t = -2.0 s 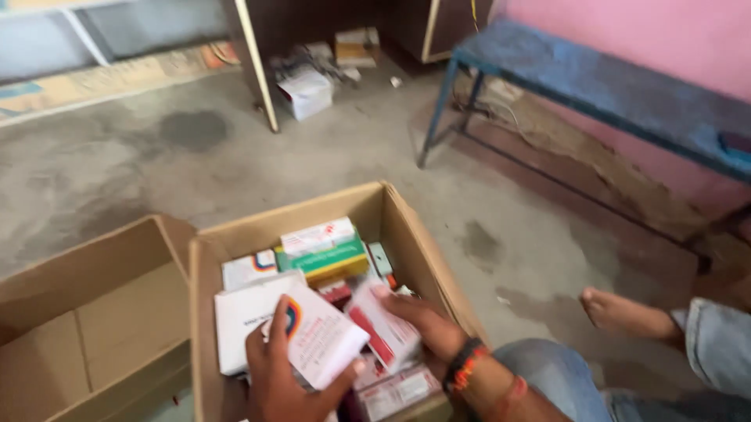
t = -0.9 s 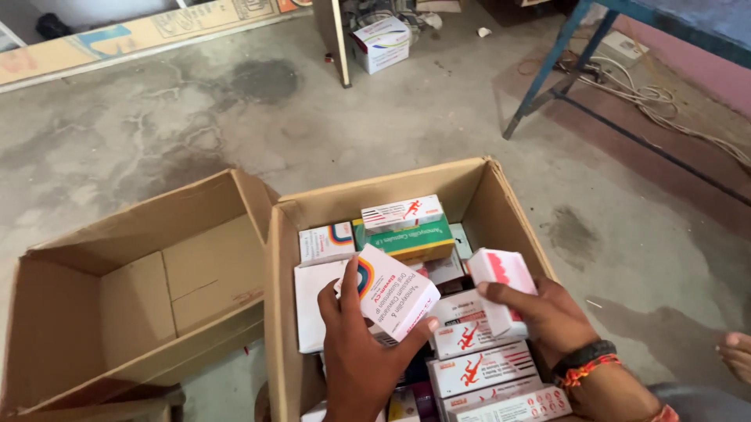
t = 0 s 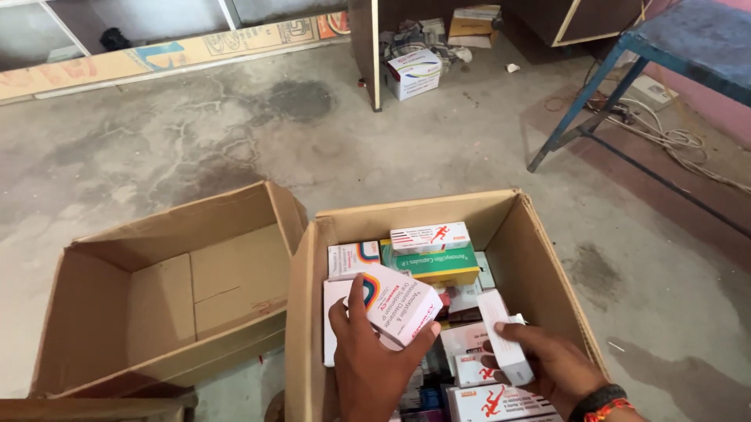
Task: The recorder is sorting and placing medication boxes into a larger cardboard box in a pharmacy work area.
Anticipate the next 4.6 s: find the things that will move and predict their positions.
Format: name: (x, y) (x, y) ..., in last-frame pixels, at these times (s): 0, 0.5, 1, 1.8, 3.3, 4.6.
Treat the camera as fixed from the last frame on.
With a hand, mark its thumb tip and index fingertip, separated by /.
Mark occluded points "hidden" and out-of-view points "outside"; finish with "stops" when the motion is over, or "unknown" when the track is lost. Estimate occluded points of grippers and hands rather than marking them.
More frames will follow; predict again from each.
white medicine box with rainbow arc: (397, 304) (439, 342) (446, 351) (465, 320) (457, 353) (344, 251)
pink and white medicine box: (505, 336) (499, 310) (340, 255) (354, 259) (354, 259) hidden
left hand: (438, 326)/(357, 274) (463, 383)/(404, 308) (473, 394)/(415, 315) (467, 405)/(412, 295) (453, 391)/(431, 314) (401, 353)/(390, 350)
right hand: (510, 325)/(495, 334) (504, 316)/(507, 294) (357, 276)/(364, 218) (463, 349)/(484, 297) (479, 387)/(455, 312) (396, 280)/(392, 242)

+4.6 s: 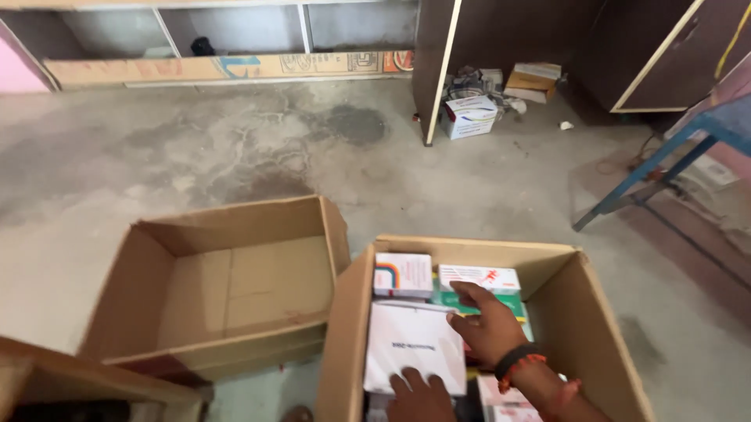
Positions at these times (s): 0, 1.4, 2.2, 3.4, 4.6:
left hand: (439, 390)/(427, 384) outside outside outside outside
right hand: (451, 313)/(451, 275) outside outside outside outside

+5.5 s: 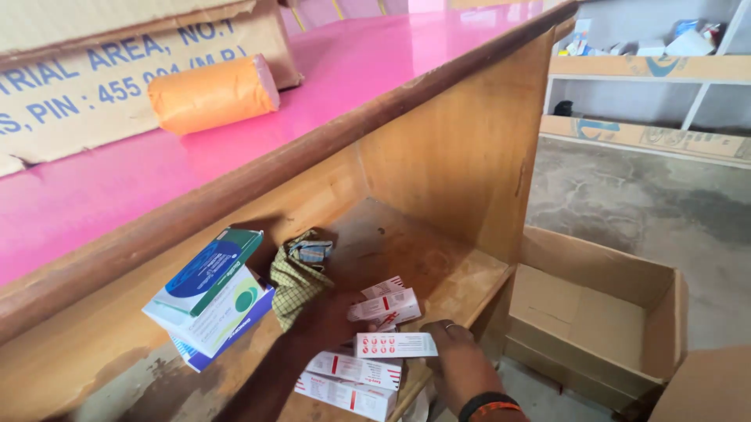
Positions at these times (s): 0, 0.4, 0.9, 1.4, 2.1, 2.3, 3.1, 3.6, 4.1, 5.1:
white gel carton with red runner: (397, 345) (474, 318) (495, 356) (521, 347) outside outside outside outside outside outside
white gel carton with red runner: hidden (405, 303) (424, 346) (451, 325) (682, 311) outside outside outside hidden hidden
white gel carton with red runner: hidden hidden hidden (374, 316) (580, 319) outside outside outside outside outside
white gel carton with red runner: hidden hidden (364, 299) (386, 291) (594, 260) outside outside outside outside outside
left hand: (373, 331)/(367, 307) (400, 323)/(414, 297) (424, 347)/(464, 318) (367, 342)/(372, 271) (618, 293)/(589, 273) outside outside outside outside outside
right hand: (431, 366)/(428, 337) (488, 340)/(487, 318) (502, 369)/(510, 304) (519, 347)/(521, 322) outside outside outside outside outside outside

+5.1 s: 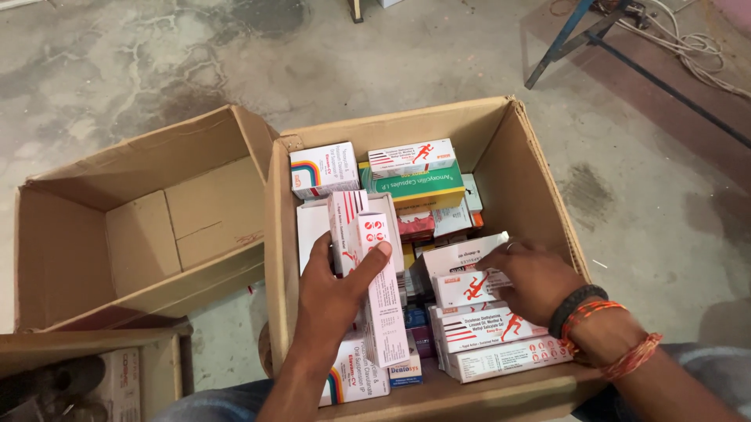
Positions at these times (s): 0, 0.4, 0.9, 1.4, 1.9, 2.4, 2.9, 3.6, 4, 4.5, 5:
white gel carton with red runner: (384, 288) (387, 291) (423, 311) (508, 244) (480, 279) (484, 308) (496, 231) (455, 260) (461, 259) hidden hidden
white gel carton with red runner: (345, 225) (350, 225) (386, 244) (380, 251) (384, 253) (384, 253) (384, 253) (385, 253) (392, 255) (440, 259) (462, 255)
left hand: (384, 249)/(362, 231) (388, 250)/(366, 233) (406, 260)/(389, 250) (390, 263)/(372, 241) (393, 265)/(372, 244) (395, 266)/(374, 243) (393, 266)/(374, 245) (393, 267)/(370, 245) (401, 271)/(382, 247) (404, 278)/(399, 263) (397, 270)/(393, 266)
right hand: (506, 292)/(478, 264) (499, 287)/(476, 255) (409, 328)/(410, 252) (473, 231)/(477, 226) (486, 303)/(469, 256) (503, 339)/(469, 288) (496, 260)/(497, 204) (472, 253)/(475, 236) (491, 228)/(483, 200) (464, 275)/(441, 234) (501, 259)/(474, 218)

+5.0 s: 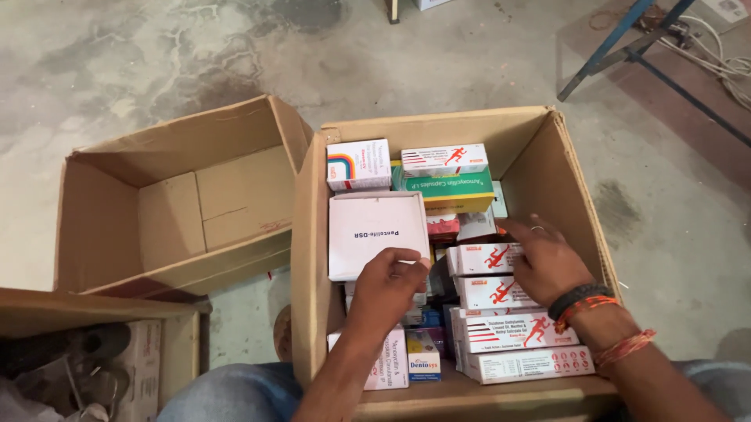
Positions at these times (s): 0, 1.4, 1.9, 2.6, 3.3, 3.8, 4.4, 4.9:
white gel carton with red runner: (485, 258) hidden hidden hidden (523, 254) stops
white gel carton with red runner: hidden outside outside outside (484, 272) (482, 291) (498, 297) (500, 299)
white gel carton with red runner: hidden outside outside outside (643, 305) (589, 291) (572, 287) (562, 264)
left hand: (425, 264)/(420, 261) outside outside outside (454, 301)/(457, 265) (470, 298)/(449, 271) (496, 316)/(452, 264) (467, 301)/(439, 265)
right hand: (526, 265)/(502, 222) (237, 389)/(247, 349) outside outside (604, 244)/(582, 257) (535, 283)/(529, 277) (531, 280)/(544, 270) (533, 284)/(552, 276)

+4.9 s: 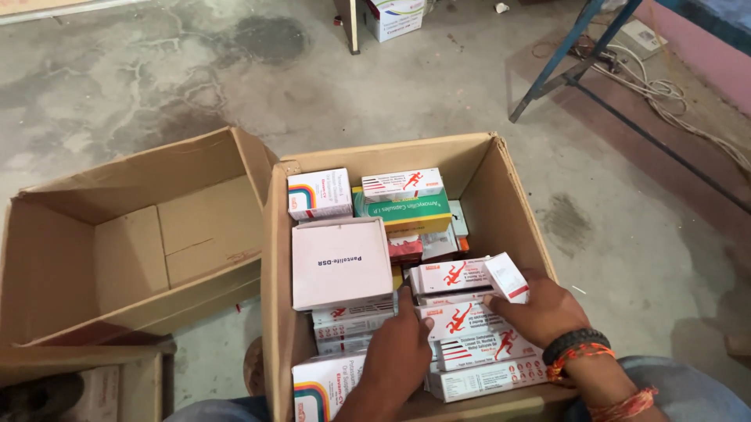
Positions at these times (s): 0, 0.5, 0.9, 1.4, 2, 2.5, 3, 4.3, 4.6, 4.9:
white gel carton with red runner: (510, 284) (507, 261) (491, 323) (509, 341) (484, 280) (469, 283) (470, 284) (469, 285) (461, 284) (460, 286)
left hand: (429, 324)/(402, 290) (440, 320)/(424, 304) (423, 277)/(425, 265) (477, 340)/(469, 281) (448, 275)/(433, 258) (448, 276)/(434, 263) (471, 267)/(448, 276) (452, 256)/(432, 270) (417, 245)/(419, 258) (406, 256)/(422, 268)
right hand: (489, 303)/(508, 293) (495, 276)/(526, 251) (477, 290)/(461, 306) (490, 379)/(466, 308) (492, 267)/(476, 258) (473, 280)/(460, 264) (484, 281)/(470, 273) (465, 261)/(473, 267) (459, 264)/(466, 263) (454, 265)/(463, 263)

